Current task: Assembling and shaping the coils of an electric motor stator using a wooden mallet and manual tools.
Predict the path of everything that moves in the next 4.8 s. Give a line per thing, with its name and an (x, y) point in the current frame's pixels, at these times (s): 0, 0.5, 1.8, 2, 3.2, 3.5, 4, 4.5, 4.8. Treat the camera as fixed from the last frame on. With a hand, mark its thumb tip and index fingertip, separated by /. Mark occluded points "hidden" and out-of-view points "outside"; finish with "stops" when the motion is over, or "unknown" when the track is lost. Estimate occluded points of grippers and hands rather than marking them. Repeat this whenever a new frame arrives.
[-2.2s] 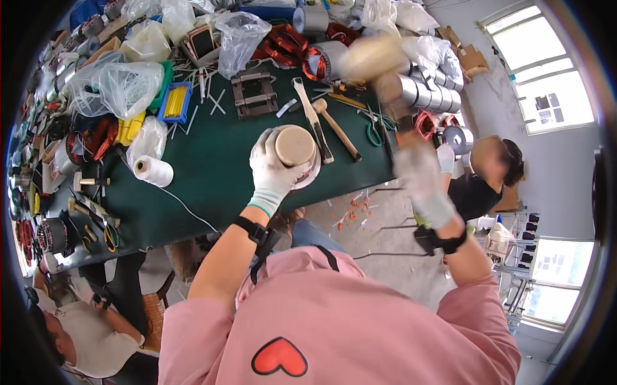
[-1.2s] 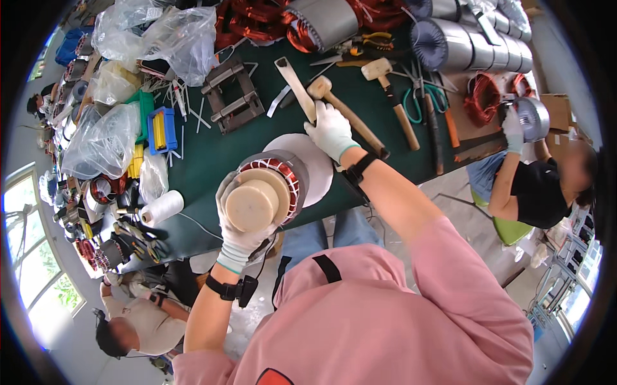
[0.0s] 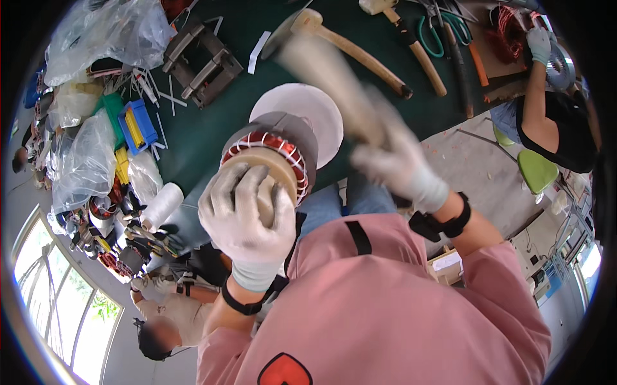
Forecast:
motor stator with copper windings: (273, 154) (267, 159) (264, 157) (261, 152) (266, 138) (265, 142) (269, 138) stops
beige stepped shaping plug: (260, 176) (259, 177) (259, 177) (255, 174) (260, 155) (259, 158) (265, 156) (261, 155) (263, 160)
flat wooden paddle with black tape: (339, 91) (290, 132) (306, 138) (419, 81) (314, 59) (289, 88) (361, 26) (322, 99) (310, 92)
left hand: (273, 184)/(261, 166) (276, 190)/(272, 171) (275, 188)/(270, 172) (279, 190)/(276, 173) (286, 196)/(284, 170) (286, 194)/(288, 173) (296, 190)/(295, 167) (281, 182)/(280, 164) (297, 204)/(304, 190)
right hand: (357, 153)/(359, 107) (343, 161)/(318, 112) (362, 150)/(372, 109) (376, 126)/(389, 87) (360, 108)/(339, 52) (351, 105)/(317, 76) (361, 61)/(350, 37) (368, 153)/(363, 103) (365, 143)/(337, 86)

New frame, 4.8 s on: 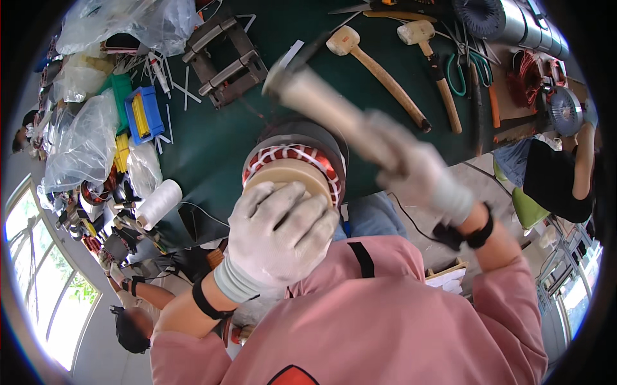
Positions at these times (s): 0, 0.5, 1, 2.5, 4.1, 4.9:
motor stator with copper windings: (295, 156) (298, 159) (293, 165) (281, 173) (274, 195) (290, 182)
beige stepped shaping plug: (288, 181) (293, 187) (289, 191) (292, 200) (235, 243) (178, 155)
flat wooden paddle with black tape: (347, 120) (408, 68) (305, 110) (413, 63) (392, 64) (382, 50)
left hand: (316, 230)/(329, 218) (327, 244)/(338, 230) (319, 231)/(327, 216) (330, 233)/(333, 222) (235, 277)/(181, 242) (278, 185)/(265, 158)
right hand: (384, 175)/(369, 115) (398, 151)/(374, 119) (383, 132)/(339, 90) (416, 95)/(420, 80) (440, 128)/(432, 102) (358, 81)/(349, 65)

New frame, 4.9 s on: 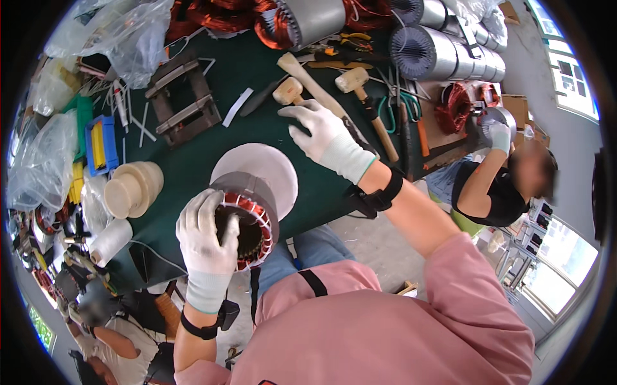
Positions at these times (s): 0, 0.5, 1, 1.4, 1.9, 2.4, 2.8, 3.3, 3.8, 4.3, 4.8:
motor stator with copper windings: (241, 218) (243, 215) (240, 215) (240, 216) (241, 217) (245, 220) (245, 217) (244, 225) (242, 227) (233, 220) (219, 194)
flat wooden paddle with black tape: (326, 99) (326, 99) (326, 99) (326, 99) (326, 99) (326, 99) (330, 107) (279, 202) (275, 201) (348, 105) (348, 105)
thin metal pick tool: hidden hidden (305, 144) (289, 184) (348, 134) (385, 105) stops
left hand: (230, 220)/(219, 194) (229, 210)/(231, 191) (245, 206)/(205, 162) (241, 204)/(208, 159) (232, 201)/(213, 157) (248, 206)/(248, 189) (264, 211)/(230, 158) (261, 214)/(206, 144) (262, 211)/(210, 144) (259, 264)/(244, 245) (240, 214)/(220, 229)
right hand: (301, 126)/(295, 112) (397, 93)/(401, 93) (337, 143)/(328, 133) (314, 179)/(304, 174) (293, 177)/(287, 174) (390, 120)/(388, 107) (330, 123)/(339, 102) (310, 228)/(301, 179) (308, 222)/(299, 173) (323, 180)/(313, 166) (278, 203)/(245, 221)

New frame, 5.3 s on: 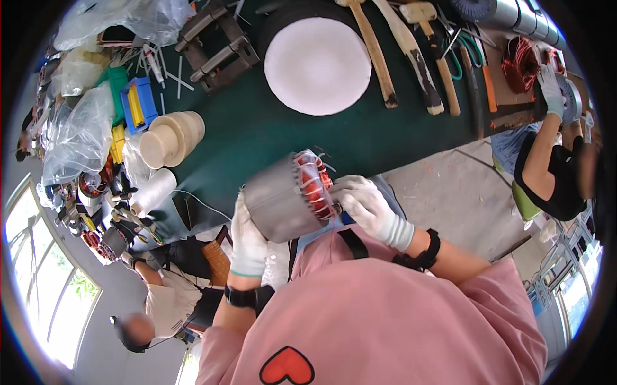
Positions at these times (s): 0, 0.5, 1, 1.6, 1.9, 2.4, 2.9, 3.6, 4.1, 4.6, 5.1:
motor stator with copper windings: (287, 196) (270, 183) (260, 179) (261, 170) (261, 170) (260, 166) (248, 180) (248, 190) (245, 188) (247, 187) (243, 181)
flat amber scraper tool: outside outside outside outside (377, 28) (347, 93) (314, 165) (306, 172) (306, 176) (307, 179) (306, 164)
left hand: (248, 200)/(256, 185) (223, 185)/(236, 174) (232, 202)/(209, 189) (216, 181)/(222, 164) (228, 180)/(231, 168) (215, 206)/(210, 189) (211, 227)/(212, 209) (223, 233)/(222, 215) (227, 233)/(224, 219) (228, 235)/(226, 217) (213, 230)/(212, 213)
right hand: (343, 201)/(331, 197) (382, 158)/(371, 154) (408, 116)/(399, 110) (434, 20)/(429, 12) outside outside (323, 169)/(325, 167) (316, 177)/(321, 175) (316, 178)/(322, 181) (317, 181)/(323, 186) (317, 169)/(323, 171)

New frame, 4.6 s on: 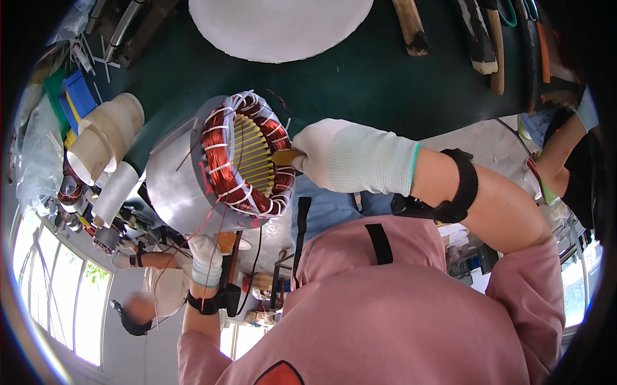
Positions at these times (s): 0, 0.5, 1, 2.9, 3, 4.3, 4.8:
motor stator with copper windings: (218, 164) (213, 156) (211, 147) (206, 149) (206, 149) (196, 128) (190, 123)
flat amber scraper tool: (286, 157) (282, 136) (275, 135) (269, 123) (269, 123) (261, 103) (255, 92)
left hand: (201, 230)/(198, 205) (185, 224)/(183, 201) (166, 227)/(173, 195) (156, 226)/(165, 196) (156, 226)/(164, 196) (136, 214)/(150, 181) (136, 197)/(144, 172)
right hand: (299, 162)/(311, 166) (298, 146)/(308, 144) (290, 142)/(299, 139) (287, 133)/(295, 125) (287, 132)/(295, 125) (273, 111)/(280, 101) (272, 109)/(280, 101)

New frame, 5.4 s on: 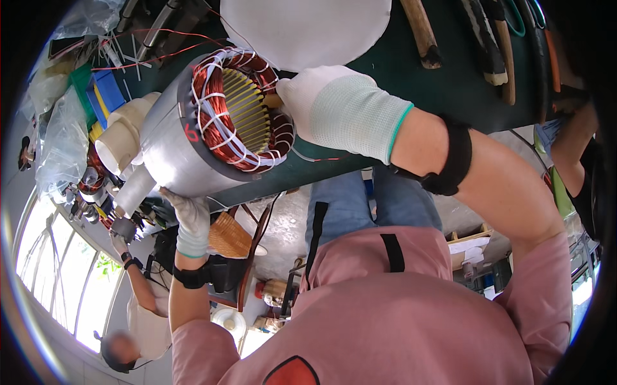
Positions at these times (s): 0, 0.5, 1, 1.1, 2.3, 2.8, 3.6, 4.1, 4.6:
motor stator with copper windings: (216, 123) (215, 112) (217, 114) (216, 112) (209, 105) (207, 97) (239, 167) (240, 167) (242, 170)
flat amber scraper tool: (273, 100) (275, 88) (276, 88) (275, 84) (273, 69) (267, 68) (296, 147) stops
left hand: (168, 185)/(175, 165) (159, 180)/(167, 149) (172, 185)/(180, 160) (169, 189)/(175, 161) (154, 184)/(163, 156) (150, 168)/(154, 145) (218, 220)/(196, 203) (221, 226)/(211, 205) (221, 225)/(212, 202)
right hand: (296, 112)/(295, 101) (292, 99)/(302, 97) (289, 96)/(300, 94) (286, 91)/(296, 87) (283, 80)/(287, 70) (278, 77)/(285, 66) (306, 152)/(318, 151) (301, 153)/(309, 150) (302, 153)/(314, 150)

